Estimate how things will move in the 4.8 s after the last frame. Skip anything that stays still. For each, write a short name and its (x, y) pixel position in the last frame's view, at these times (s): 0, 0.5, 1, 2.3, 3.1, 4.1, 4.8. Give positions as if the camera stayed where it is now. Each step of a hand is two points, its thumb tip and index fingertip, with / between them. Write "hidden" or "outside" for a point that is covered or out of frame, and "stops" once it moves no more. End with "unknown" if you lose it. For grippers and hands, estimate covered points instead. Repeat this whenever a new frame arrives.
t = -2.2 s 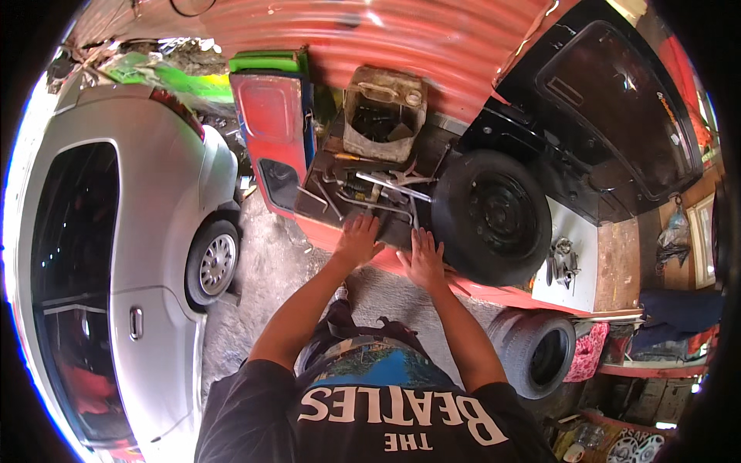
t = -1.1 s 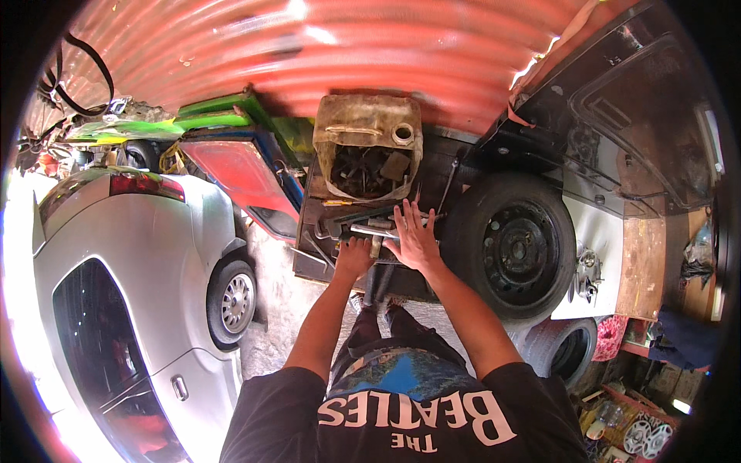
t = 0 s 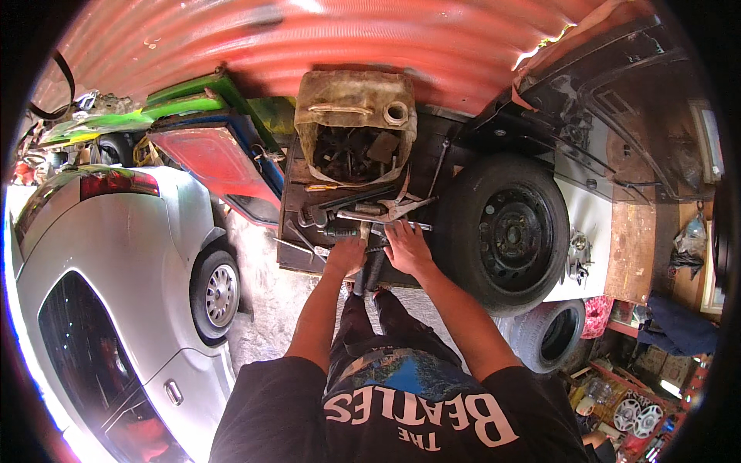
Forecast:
dark L-shaped socket wrench: (373, 250) (380, 253) (388, 248) (338, 177) (325, 150) (322, 171) (322, 171)
yellow and black screwdriver: (344, 259) (344, 259) (344, 259) (344, 259) (344, 259) (345, 253) (367, 203)
left hand: (361, 255)/(357, 248) (373, 254)/(374, 250) (360, 243)/(368, 232) (363, 192)/(349, 192) (334, 156)/(328, 158) (347, 261)/(347, 253) (369, 210)/(361, 201)
right hand: (385, 249)/(389, 225) (384, 258)/(396, 252) (413, 258)/(423, 254) (355, 214)/(362, 205) (373, 222)/(386, 200) (396, 249)/(404, 244) (372, 229)/(376, 209)

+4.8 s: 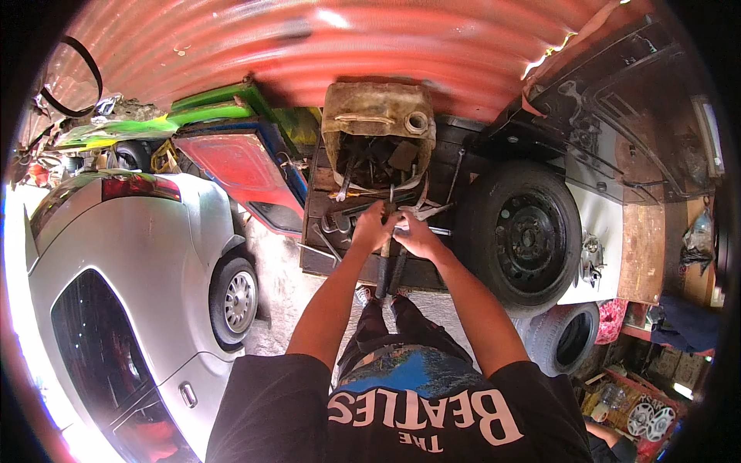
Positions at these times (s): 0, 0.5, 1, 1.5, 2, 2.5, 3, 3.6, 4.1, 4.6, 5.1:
yellow and black screwdriver: (390, 208) (380, 184) (386, 181) (371, 171) (370, 153) (368, 156) hidden hidden hidden hidden hidden
long shiny silver bar: (431, 229) (431, 229) (431, 229) (431, 229) (431, 229) (431, 229) (431, 229) (431, 229) (406, 228) (415, 228) (411, 245)
left hand: (392, 215)/(384, 206) (393, 196)/(374, 182) (392, 194)/(381, 185) (381, 181)/(369, 181) (371, 167)/(370, 169) (372, 168)/(368, 167) (371, 168)/(367, 163) (397, 217)/(393, 205) (381, 229)/(382, 219) (383, 241)/(384, 229) (390, 260)/(377, 249)
right hand: (393, 233)/(397, 215) (385, 215)/(391, 205) (391, 208)/(402, 193) (381, 197)/(389, 185) (402, 222)/(409, 211) (409, 221)/(415, 214) (410, 219)/(416, 212) (408, 229)/(414, 228) (426, 258)/(432, 255) (428, 259)/(435, 258) (422, 252)/(425, 257)

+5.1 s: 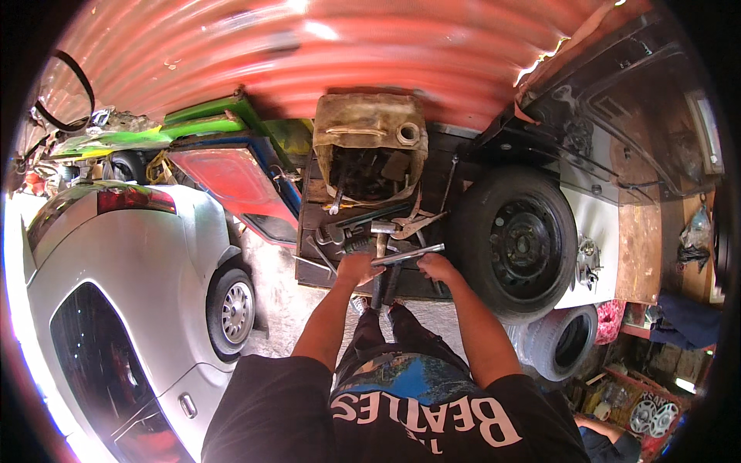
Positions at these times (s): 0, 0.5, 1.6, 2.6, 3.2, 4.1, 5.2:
long shiny silver bar: (405, 256) (412, 240) (395, 180) (408, 158) (412, 163) (406, 161) (412, 169)
left hand: (385, 271)/(372, 260) (395, 270)/(383, 260) (396, 207)/(393, 203) (416, 168)/(407, 162) (429, 177)/(409, 159) (418, 184)/(405, 161) (391, 219)/(388, 216)
right hand: (416, 262)/(420, 266) (422, 206)/(422, 223) (396, 184)/(390, 196) (421, 210)/(417, 216) (420, 218)/(418, 222) (416, 232)/(418, 237) (418, 262)/(424, 260)

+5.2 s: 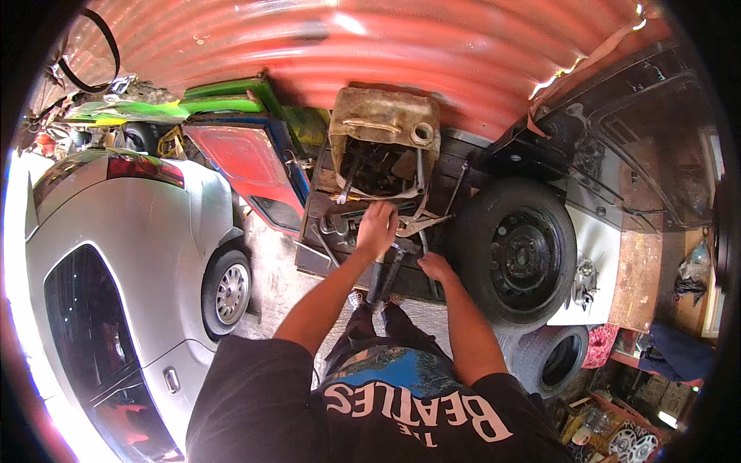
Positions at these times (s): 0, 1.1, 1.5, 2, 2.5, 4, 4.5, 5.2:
black ribbed-handle tool: (357, 238) (357, 238) (357, 238) (353, 235) (383, 233) (380, 167) (374, 156) (373, 153)
left hand: (394, 215)/(391, 212) (379, 269)/(367, 258) (371, 263)/(363, 257) (358, 246)/(354, 240) (379, 245)/(374, 231) (387, 182)/(385, 170) (384, 172)/(370, 150) (381, 165)/(373, 154)
right hand: (416, 261)/(422, 260) (421, 264)/(427, 262) (422, 272)/(428, 270) (423, 273)/(428, 271) (405, 235)/(405, 243) (401, 206)/(397, 209) (412, 249)/(416, 252) (421, 255)/(426, 254)

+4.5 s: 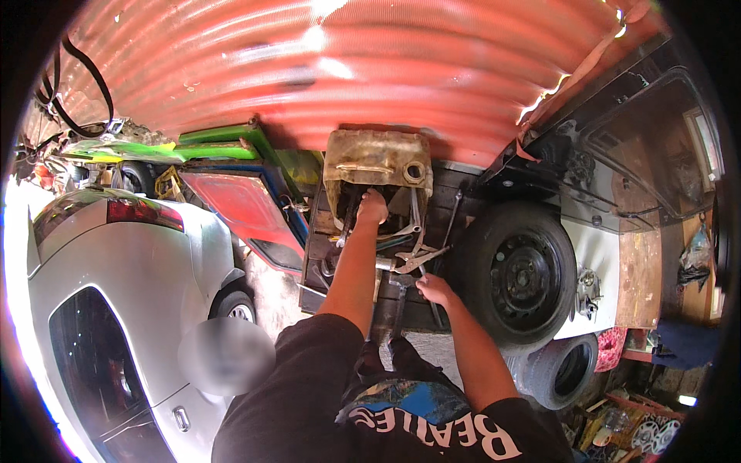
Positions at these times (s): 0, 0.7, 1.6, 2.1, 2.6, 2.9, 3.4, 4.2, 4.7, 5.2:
dark flat steel chisel: (329, 289) (329, 289) (329, 289) (326, 286) (342, 287) (378, 281) (389, 240) (375, 203) (368, 205) hidden
left hand: (383, 209)/(367, 188) (379, 202)/(371, 192) (335, 295)/(327, 296) (353, 303)/(343, 306) (362, 306)/(355, 305) (380, 310)/(376, 303) (385, 268)/(378, 253) (378, 212)/(374, 215) (369, 217)/(365, 208) (373, 217)/(369, 208)
right hand: (414, 284)/(419, 286) (424, 288)/(429, 287) (421, 297)/(427, 296) (432, 307)/(437, 306) (418, 304)/(423, 305) (395, 264)/(383, 274) (384, 234)/(380, 242) (430, 303)/(432, 305) stops

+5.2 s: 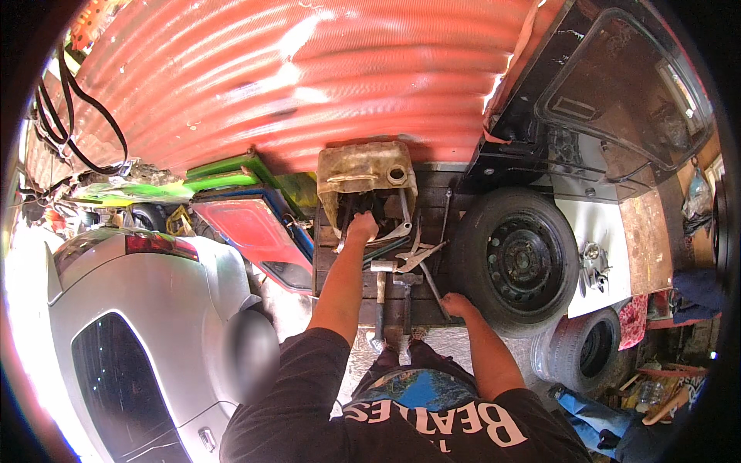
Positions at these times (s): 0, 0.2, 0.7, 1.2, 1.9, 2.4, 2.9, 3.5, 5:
thin silver hex key: (321, 300) (321, 300) (321, 300) (321, 300) (321, 300) (321, 300) (316, 299) hidden (383, 235)
left hand: (370, 225)/(366, 217) (371, 225)/(368, 216) (370, 222)/(365, 220) (371, 228)/(368, 221) (377, 235)/(370, 230) (362, 308)/(355, 300) (342, 304)/(338, 294) (353, 302)/(353, 295) (381, 230)/(385, 226)
right hand: (440, 300)/(445, 302) (440, 301)/(444, 303) (439, 303)/(444, 303) (437, 301)/(441, 300) (407, 262)/(414, 244) (405, 265)/(413, 250) (404, 273)/(413, 260) (412, 281)/(418, 274) (390, 247)/(387, 255)

